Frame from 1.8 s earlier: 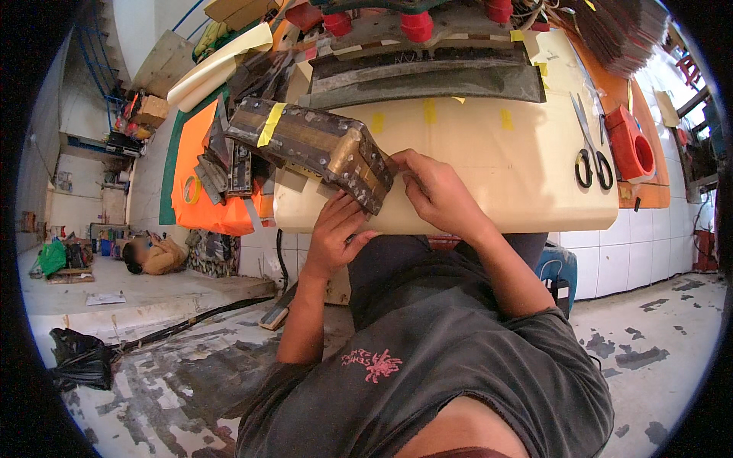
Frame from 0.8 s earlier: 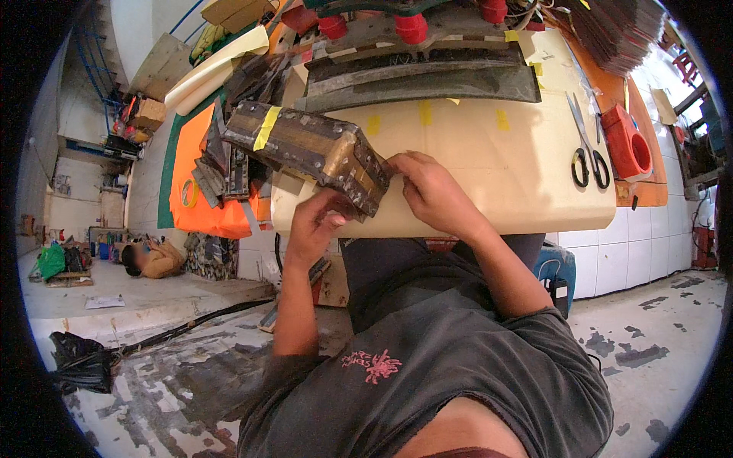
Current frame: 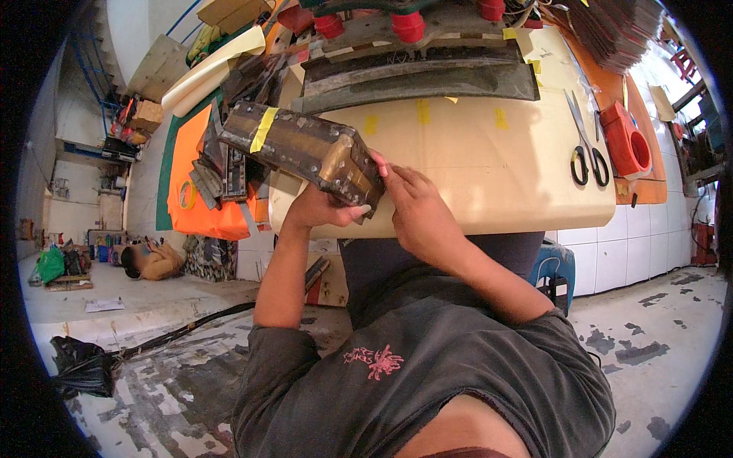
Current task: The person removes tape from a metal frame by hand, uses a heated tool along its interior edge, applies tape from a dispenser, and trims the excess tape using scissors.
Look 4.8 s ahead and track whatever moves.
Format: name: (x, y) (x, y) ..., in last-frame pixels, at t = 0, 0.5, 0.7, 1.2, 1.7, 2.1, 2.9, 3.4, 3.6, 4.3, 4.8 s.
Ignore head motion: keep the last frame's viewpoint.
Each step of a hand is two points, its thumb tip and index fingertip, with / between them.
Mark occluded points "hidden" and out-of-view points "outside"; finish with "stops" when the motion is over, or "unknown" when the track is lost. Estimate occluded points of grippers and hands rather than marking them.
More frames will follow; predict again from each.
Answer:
strip of yellow tape: (535, 66) (535, 66) (535, 66) (528, 64) (551, 65) (443, 133) (369, 168) (368, 180) (365, 182) stops
right hand: (399, 208)/(383, 170) (433, 175)/(427, 141) (534, 106)/(537, 97) (533, 64)/(533, 69) (568, 70)/(562, 73) (465, 145)/(468, 150) (382, 191)/(389, 188) (373, 208)/(384, 200) (368, 212)/(380, 203) (361, 205)/(366, 197) (357, 205)/(363, 197)

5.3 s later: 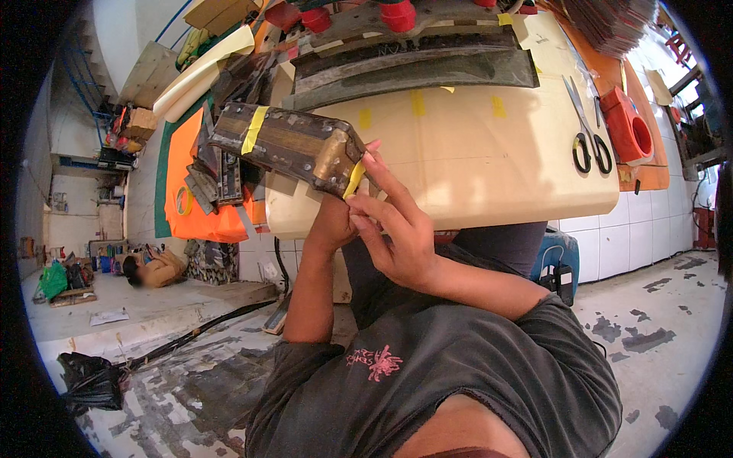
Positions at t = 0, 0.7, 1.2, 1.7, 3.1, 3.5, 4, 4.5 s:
left hand: (374, 193)/(372, 148) (369, 176)/(373, 148) (363, 186)/(368, 152) (359, 184)/(369, 149) (369, 184)/(374, 150) (372, 181)/(375, 151) (366, 188)/(365, 156) (366, 187)/(373, 150)
right hand: (358, 216)/(355, 200) (363, 222)/(368, 162) (363, 211)/(371, 151) (372, 214)/(380, 155) (364, 244)/(358, 186) (355, 249)/(343, 199) (353, 244)/(343, 187) (363, 222)/(365, 162)

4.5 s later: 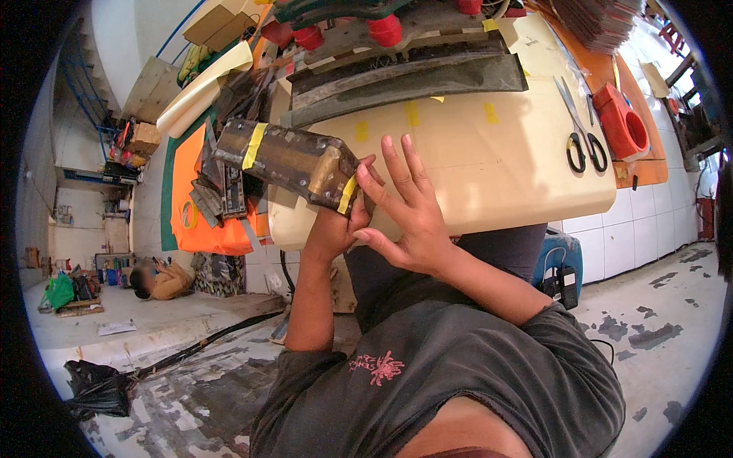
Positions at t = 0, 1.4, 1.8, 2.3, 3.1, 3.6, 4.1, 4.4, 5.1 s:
dark riveted metal frame: (289, 160) (297, 158) (297, 154) (307, 143) (401, 133) (395, 121) (394, 122) (389, 124) (397, 122)
strip of yellow tape: (347, 194) (365, 186) (368, 183) (393, 144) hidden hidden hidden hidden hidden
left hand: (364, 198)/(369, 162) (380, 233)/(363, 214) (376, 229)/(371, 213) (409, 212)/(394, 183) (470, 206)/(463, 159) (485, 192)/(483, 149) (477, 178)/(481, 148) stops
right hand: (360, 232)/(359, 174) (392, 194)/(381, 155) (342, 207)/(361, 134) (368, 173)/(383, 108) (496, 139)/(477, 68) (489, 127)/(482, 61) (488, 123)/(479, 60) (535, 118)/(537, 92) (586, 152)/(596, 134)

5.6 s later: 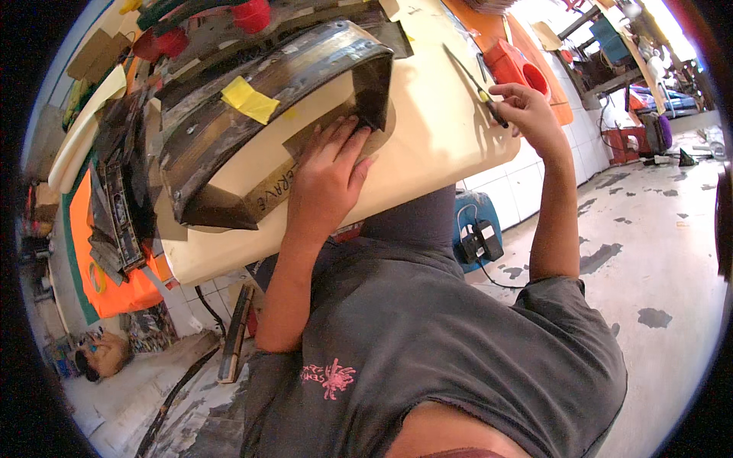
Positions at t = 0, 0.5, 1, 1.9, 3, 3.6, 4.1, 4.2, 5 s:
black and yellow handled scissors: (483, 94) (482, 139) (442, 213) (434, 195) (433, 191) stops
left hand: (369, 159)/(363, 128) (369, 160)/(368, 132) (369, 161)/(376, 134) (354, 158)/(344, 134) (334, 143)/(320, 126) (360, 165)/(369, 138) (354, 161)/(370, 136) stops
right hand: (494, 105)/(491, 93) (483, 185)/(473, 134) (444, 245)/(456, 216) (433, 222)/(443, 203) (438, 222)/(444, 196) (438, 217)/(440, 197) stops

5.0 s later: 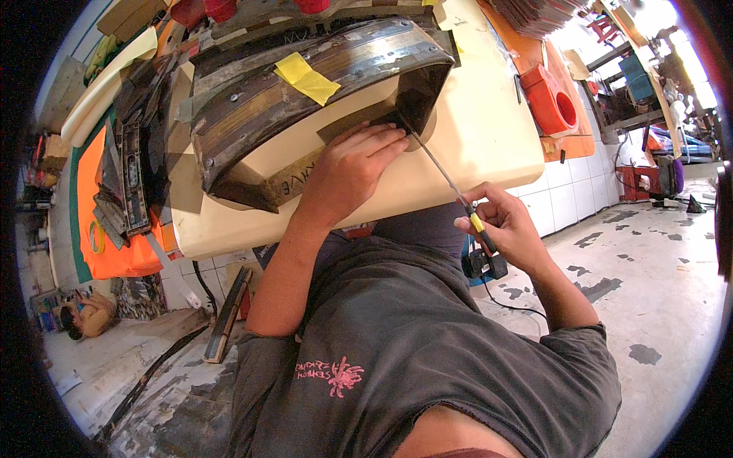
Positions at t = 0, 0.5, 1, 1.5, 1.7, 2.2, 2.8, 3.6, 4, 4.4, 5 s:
black and yellow handled scissors: (460, 198) (463, 196) (464, 193) (462, 193) (462, 195) (458, 192) (459, 194) (463, 195) (463, 193) (462, 190) (459, 183)
right hand: (459, 224)/(465, 205) (460, 223)/(466, 209) (462, 216)/(464, 205) (458, 218)/(466, 205) (458, 218)/(466, 203) (458, 219)/(466, 203) (457, 224)/(469, 200) (459, 218)/(471, 196) (457, 214)/(469, 200) (457, 211)/(462, 198) (457, 198)/(459, 196)

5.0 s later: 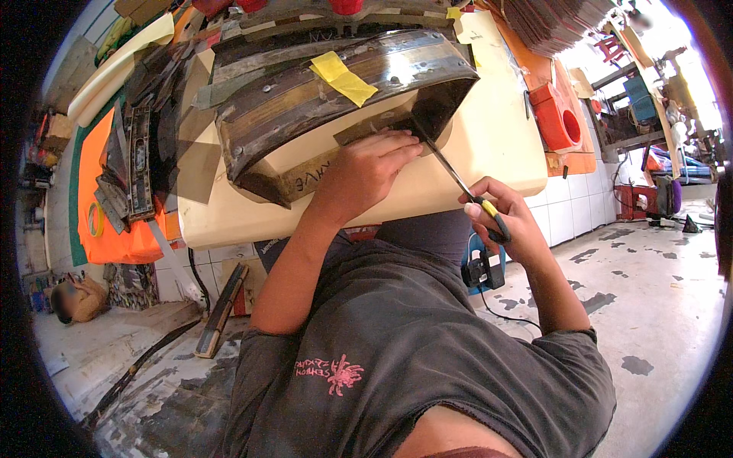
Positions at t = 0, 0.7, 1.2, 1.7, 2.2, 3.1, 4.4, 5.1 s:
dark riveted metal frame: (341, 102) (342, 103) (342, 102) (342, 103) (343, 105) (342, 104) (346, 111) (354, 129)
black and yellow handled scissors: (467, 191) (462, 188) (459, 181) (455, 176) (453, 173) (447, 164) (441, 151) (443, 152)
right hand: (465, 206)/(466, 204) (460, 204)/(462, 202) (457, 191)/(453, 198) (454, 186)/(450, 194) (453, 183)/(448, 189) (442, 174)/(443, 178) (439, 163)/(439, 172) (434, 160)/(436, 166)

